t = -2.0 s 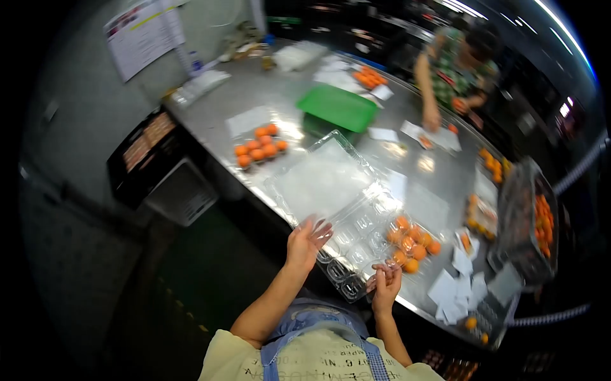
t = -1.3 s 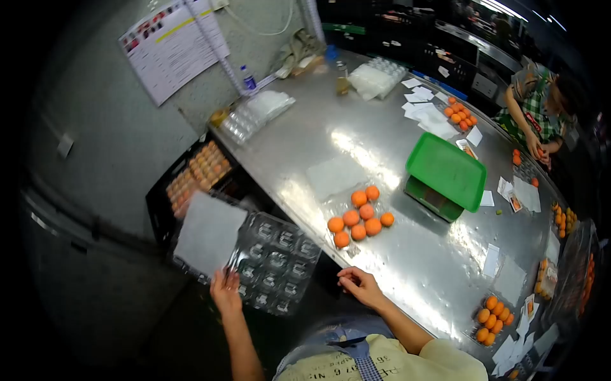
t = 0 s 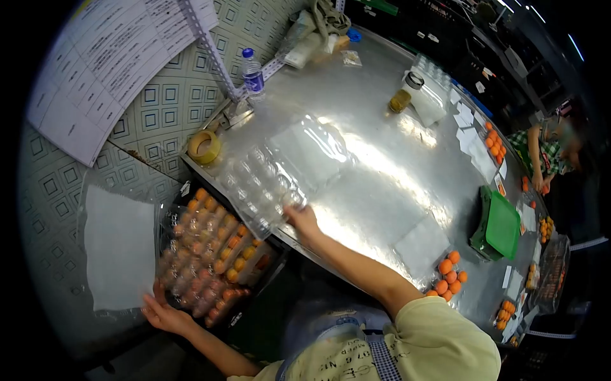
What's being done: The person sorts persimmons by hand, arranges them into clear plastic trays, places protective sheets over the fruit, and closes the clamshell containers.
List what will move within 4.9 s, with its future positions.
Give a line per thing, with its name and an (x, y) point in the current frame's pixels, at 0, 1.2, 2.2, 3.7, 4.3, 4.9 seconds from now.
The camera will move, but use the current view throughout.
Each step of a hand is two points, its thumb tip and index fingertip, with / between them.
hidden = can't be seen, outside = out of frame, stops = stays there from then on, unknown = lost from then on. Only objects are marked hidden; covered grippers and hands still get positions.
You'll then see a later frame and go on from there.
empty clear plastic clamshell: (160, 255) (262, 139) (259, 112) (302, 171) (306, 176) (303, 179)
empty clear plastic clamshell: (284, 174) (324, 176) (310, 176) hidden hidden hidden
white foam sheet: (120, 248) (268, 165) (264, 151) (333, 164) (335, 165) (329, 168)
white foam sheet: (309, 152) (378, 142) (329, 165) hidden hidden hidden
left hand: (145, 294)/(144, 288) (222, 190)/(218, 172) (220, 145)/(218, 120) (251, 192)/(236, 188) (252, 203)/(241, 200) (252, 204)/(239, 201)
right hand: (287, 205)/(288, 207) (405, 127)/(407, 126) (351, 153)/(358, 145) (353, 150)/(351, 141) (368, 144)/(356, 144) (359, 147)/(356, 146)

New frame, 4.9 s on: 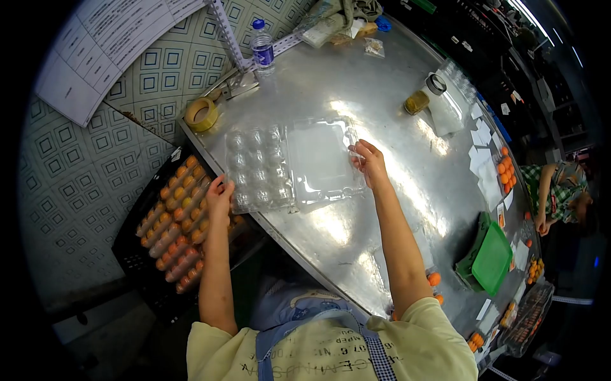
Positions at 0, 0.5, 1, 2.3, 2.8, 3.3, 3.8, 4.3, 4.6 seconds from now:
empty clear plastic clamshell: (291, 166) (290, 166) (276, 156) (290, 164) (312, 155) (301, 141) (262, 117) (296, 139) (296, 139)
white foam sheet: (322, 160) (325, 154) (336, 155) (306, 148) (311, 130) (311, 115) (303, 107) outside hidden
left hand: (234, 182)/(224, 176) (326, 184)/(321, 158) (296, 171)/(282, 150) (241, 163)/(224, 160) (270, 164)/(259, 171) (263, 159)/(246, 169) (232, 143)/(232, 149) outside/(424, 369) outside
right hand: (359, 143)/(356, 142) (370, 133)/(359, 133) (338, 151)/(347, 152) (321, 156)/(325, 138) (330, 138)/(332, 122) (324, 152)/(332, 130) (378, 277)/(379, 268) outside outside

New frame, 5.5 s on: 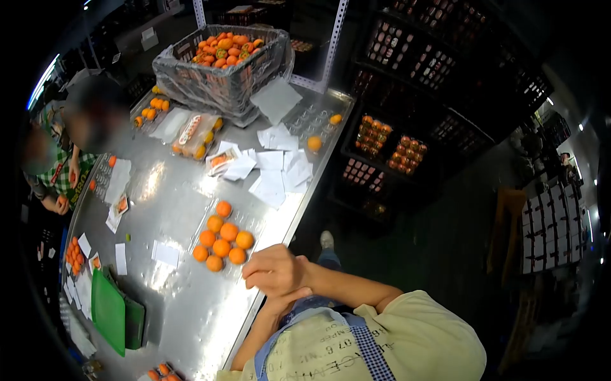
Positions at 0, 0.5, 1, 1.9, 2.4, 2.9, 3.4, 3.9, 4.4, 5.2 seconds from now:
clear clamshell of persimmons: hidden (381, 123) (362, 175) (387, 141) (331, 197) (231, 326) (201, 341) (189, 343) stops
white foam sheet: hidden (381, 123) (361, 175) (385, 142) (330, 194) (230, 322) (200, 337) (191, 338) stops
left hand: (307, 289)/(303, 270) (339, 184)/(330, 177) (323, 162)/(321, 164) (316, 190)/(314, 191) (287, 274)/(279, 264) (231, 368)/(227, 351) (203, 373)/(200, 361) (196, 364)/(192, 355) (203, 361)/(196, 354) (209, 358)/(196, 353)
right hand: (254, 277)/(255, 282) (333, 144)/(330, 145) (377, 172)/(381, 177) (398, 138)/(399, 136) (367, 188)/(353, 178) (236, 295)/(234, 297) (200, 309)/(203, 311) (206, 341)/(188, 319) (218, 357)/(192, 348) (208, 359)/(201, 358)

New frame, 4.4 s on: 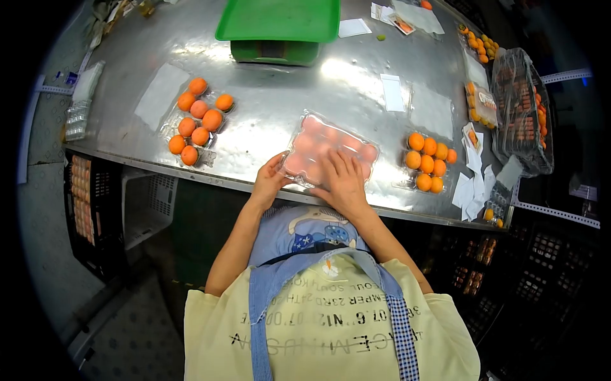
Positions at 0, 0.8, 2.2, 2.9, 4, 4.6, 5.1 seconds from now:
clear clamshell of persimmons: (330, 155) (326, 153) (339, 159) (346, 157) (346, 155) (356, 156) (356, 156)
white foam sheet: (330, 151) (328, 150) (337, 160) (344, 146) (359, 97) stops
left hand: (288, 167)/(289, 152) (290, 171)/(286, 150) (296, 185)/(299, 164) (323, 157)/(332, 133) (300, 162)/(299, 162) (305, 156)/(303, 154) (295, 161)/(295, 156)
right hand: (317, 192)/(325, 157) (314, 181)/(313, 172) (358, 88)/(362, 74) (354, 179)/(354, 164) (388, 83)/(394, 69) (381, 173)/(391, 158) (379, 175)/(390, 158)

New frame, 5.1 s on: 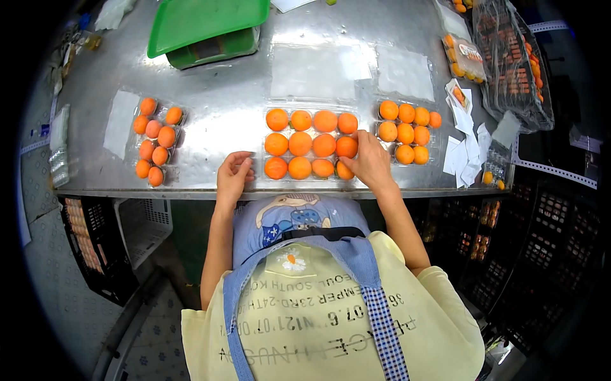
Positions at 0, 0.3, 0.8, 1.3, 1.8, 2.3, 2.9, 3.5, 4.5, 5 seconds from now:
orange persimmon: (347, 147) (349, 150) (296, 158) (291, 155) (299, 163) (303, 167) (306, 158) (299, 161) (352, 160) hidden
left hand: (250, 160)/(250, 154) (252, 161)/(251, 154) (274, 149)/(307, 140) (263, 145)/(303, 146) (283, 152)/(305, 154) (284, 147)/(318, 158) (289, 151)/(312, 157) (283, 149)/(308, 154) (310, 162)/(312, 156) (307, 158)/(309, 154)
right hand: (346, 157)/(356, 136) (348, 159)/(358, 133) (325, 179)/(339, 143) (312, 173)/(318, 145) (306, 170)/(309, 148) (316, 157)/(312, 150) (325, 156)/(320, 149) (319, 166)/(320, 152) (356, 173)/(351, 147) (551, 89)/(545, 80)

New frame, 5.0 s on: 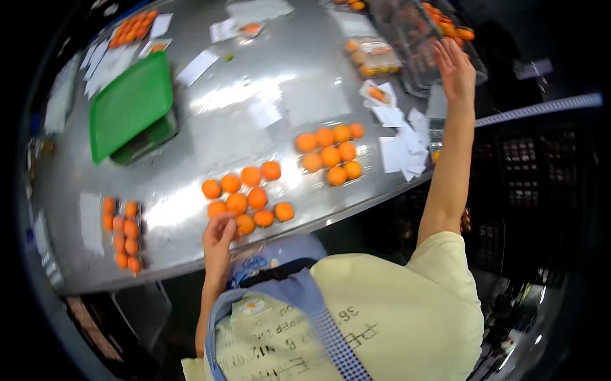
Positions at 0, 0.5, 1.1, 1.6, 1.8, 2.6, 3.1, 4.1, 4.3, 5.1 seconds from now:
orange persimmon: (257, 198) (257, 198) (257, 198) (251, 199) (253, 198) (232, 222) (231, 226) (222, 225) (220, 234) (133, 264)
left hand: (233, 220)/(235, 215) (204, 225)/(206, 220) (212, 226)/(215, 220) (211, 224)/(213, 218) (210, 223)/(212, 217) (228, 243)/(209, 217) (227, 248)/(202, 220) (208, 239)/(207, 212) (204, 246)/(206, 217) (124, 273)/(123, 259)
right hand: (454, 44)/(447, 38) (279, 209)/(278, 191) (254, 207)/(257, 186) (248, 208)/(251, 190) (252, 207)/(252, 187) (241, 222)/(234, 200) (239, 236)/(226, 209) (231, 218)/(220, 215) (223, 233)/(214, 217) (136, 277)/(116, 260)

